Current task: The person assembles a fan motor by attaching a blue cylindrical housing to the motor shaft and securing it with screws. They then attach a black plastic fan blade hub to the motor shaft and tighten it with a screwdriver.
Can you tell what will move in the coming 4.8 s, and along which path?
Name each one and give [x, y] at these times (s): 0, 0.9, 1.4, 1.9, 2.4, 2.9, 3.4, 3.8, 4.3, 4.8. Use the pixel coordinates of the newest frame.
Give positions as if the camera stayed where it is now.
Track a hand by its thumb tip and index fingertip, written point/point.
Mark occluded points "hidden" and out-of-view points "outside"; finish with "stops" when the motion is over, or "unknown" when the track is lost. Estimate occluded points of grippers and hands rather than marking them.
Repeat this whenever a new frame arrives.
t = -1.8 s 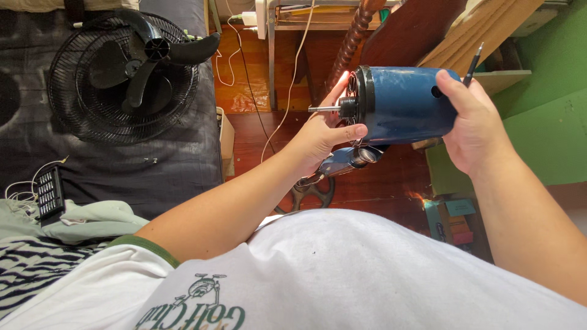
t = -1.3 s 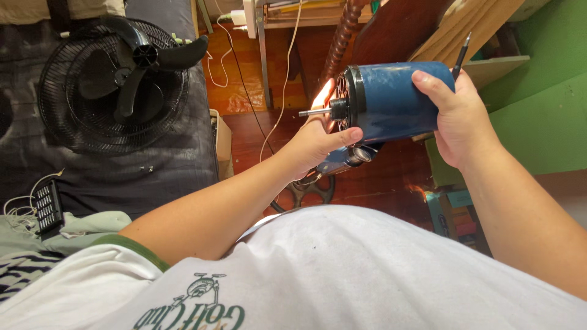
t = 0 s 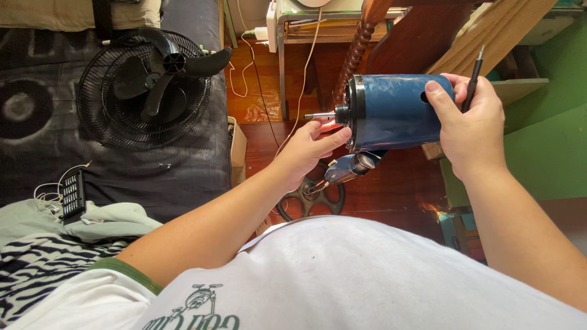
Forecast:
blue cylindrical fan motor housing: [398, 111] [416, 110] stops
slim black screwdriver: [474, 79] [320, 75] [207, 140] [188, 154] [192, 152] [222, 143] [277, 151] [303, 155] [315, 157] [315, 154]
small silver screw: [163, 168] [163, 168] [163, 168] [169, 160] [186, 151] [210, 137] [250, 115] [281, 121] [296, 126] [305, 121]
left hand: [345, 129]/[343, 123] [298, 137]/[292, 121] [185, 180]/[177, 174] [192, 176]/[195, 169] [186, 173]/[190, 171] [214, 142]/[218, 140] [263, 117]/[271, 117] [285, 118]/[292, 121] [293, 122]/[302, 121] [306, 113]/[315, 116]
right hand: [432, 85]/[449, 92] [287, 100]/[322, 96] [200, 160]/[220, 156] [184, 171]/[203, 165] [185, 167]/[203, 163] [224, 142]/[221, 149] [276, 146]/[272, 145] [301, 150]/[296, 150] [312, 154]/[307, 152] [314, 148]/[309, 144]

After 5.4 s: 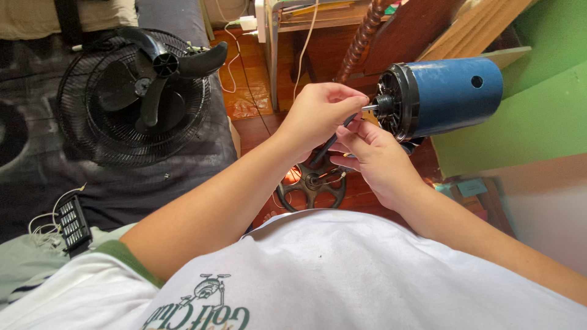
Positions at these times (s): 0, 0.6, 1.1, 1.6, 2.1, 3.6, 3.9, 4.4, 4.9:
blue cylindrical fan motor housing: [446, 95] [446, 95] [446, 95] [446, 95] [446, 95] [425, 101] stops
slim black screwdriver: [336, 138] hidden hidden hidden [366, 109] [344, 102] [341, 98] [345, 97] [344, 102]
left hand: [362, 100]/[363, 101] [377, 100]/[374, 98] [386, 104]/[383, 103] [385, 106]/[383, 104] [361, 108]/[354, 99] [325, 102]/[324, 101] [335, 104]/[323, 93] [337, 100]/[331, 97] [350, 108]/[338, 103]
right hand: [342, 127]/[329, 129] [350, 110]/[341, 111] [354, 108]/[343, 106] [353, 109]/[342, 107] [358, 112]/[342, 108] [402, 122]/[412, 66] stops

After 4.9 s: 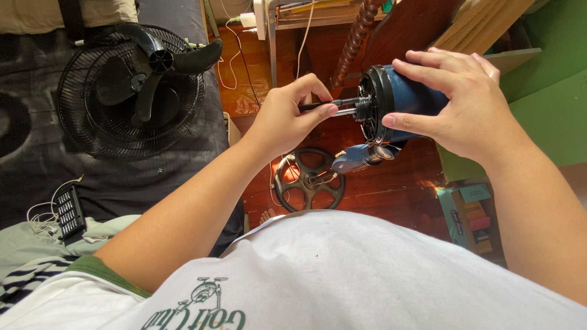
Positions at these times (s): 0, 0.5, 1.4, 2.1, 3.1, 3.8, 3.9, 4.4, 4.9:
slim black screwdriver: [331, 104] [338, 98] [340, 99] [340, 106] [348, 101] [337, 104] [342, 100] [343, 97] [340, 100]
left hand: [337, 109]/[326, 104] [336, 98]/[327, 95] [340, 96]/[330, 95] [350, 108]/[336, 105] [352, 103]/[342, 95] [339, 108]/[333, 95] [342, 103]/[334, 97] [345, 102]/[339, 99] [344, 108]/[335, 94]
right hand: [387, 126]/[400, 67] [389, 126]/[400, 66] [387, 126]/[399, 66] [388, 127]/[399, 66] [388, 127]/[400, 66] [389, 124]/[400, 62] [387, 124]/[400, 64] [388, 128]/[399, 61] [392, 145]/[396, 64]

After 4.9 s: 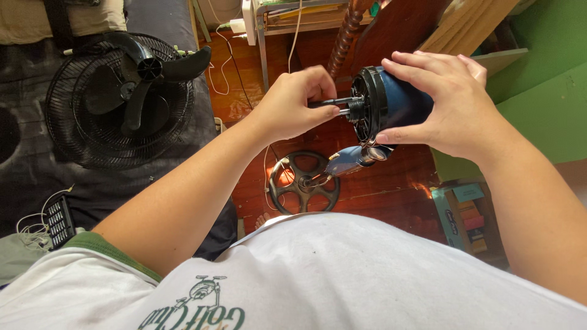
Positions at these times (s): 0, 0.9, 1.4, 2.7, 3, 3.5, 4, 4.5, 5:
blue cylindrical fan motor housing: [407, 103] [405, 106] [402, 106] [404, 109] [405, 109] [409, 115] [430, 118] [446, 125] [447, 129]
slim black screwdriver: [332, 102] [332, 105] [327, 108] [355, 86] [353, 86] [349, 88] [392, 83] [423, 105] [425, 111]
left hand: [336, 109]/[328, 96] [338, 112]/[332, 101] [337, 113]/[331, 105] [361, 100]/[354, 105] [364, 102]/[360, 113] [362, 103]/[360, 111] [400, 105]/[396, 104] [417, 122]/[414, 119] [419, 127]/[412, 121]
right hand: [383, 146]/[387, 66] [371, 79]/[375, 68] [375, 68]/[374, 69] [373, 66]/[377, 72] [369, 96]/[379, 68] [360, 123]/[382, 62] [402, 118]/[420, 70] [422, 138]/[443, 85] [424, 145]/[445, 88]

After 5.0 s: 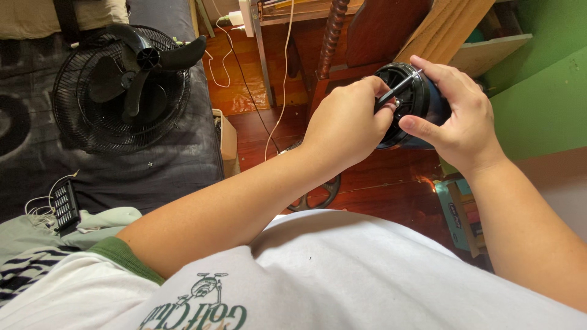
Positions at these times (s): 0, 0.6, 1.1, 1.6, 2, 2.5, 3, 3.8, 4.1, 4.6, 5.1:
blue cylindrical fan motor housing: [419, 106] [421, 107] [418, 113] [411, 109] [409, 106] [408, 105] [410, 108] [410, 107] [407, 108] [413, 111] [413, 109]
slim black screwdriver: [396, 90] [408, 89] [338, 57] [430, 71] [403, 47] [392, 42] [416, 54] [430, 62] [434, 62] [394, 37] [362, 102]
left hand: [391, 106]/[386, 101] [397, 111]/[383, 105] [375, 98]/[337, 93] [393, 160]/[412, 67] [378, 146]/[383, 60] [382, 149]/[377, 69] [389, 151]/[402, 58] [390, 154]/[403, 71] [393, 155]/[410, 69] [405, 106]/[388, 62] [342, 107]/[357, 91]
right hand: [395, 124]/[416, 66] [397, 123]/[416, 69] [404, 161]/[420, 54] [398, 158]/[390, 67] [394, 156]/[401, 51] [393, 156]/[402, 48] [391, 157]/[395, 57] [391, 157]/[394, 72] [386, 158]/[401, 42] [400, 119]/[404, 53] [403, 118]/[405, 56]

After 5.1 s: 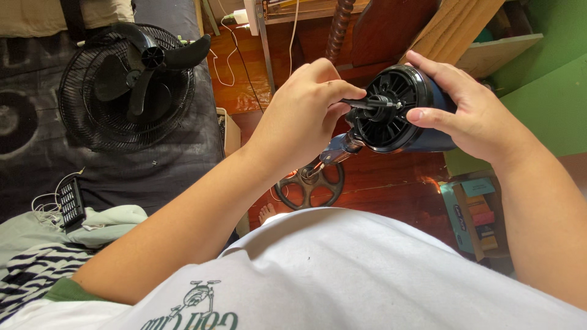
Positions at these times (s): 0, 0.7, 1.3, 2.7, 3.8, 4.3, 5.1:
slim black screwdriver: [367, 103] [365, 104] [371, 107] [367, 104] [378, 105] [378, 106] hidden
left hand: [347, 107]/[362, 92] [349, 109]/[363, 96] [358, 110]/[366, 98] [372, 116]/[359, 94] [382, 85]/[356, 97] [376, 111]/[368, 95] [380, 113]/[355, 105]
right hand: [408, 119]/[411, 57] [406, 120]/[408, 57] [403, 140]/[406, 58] [397, 141]/[405, 55] stops

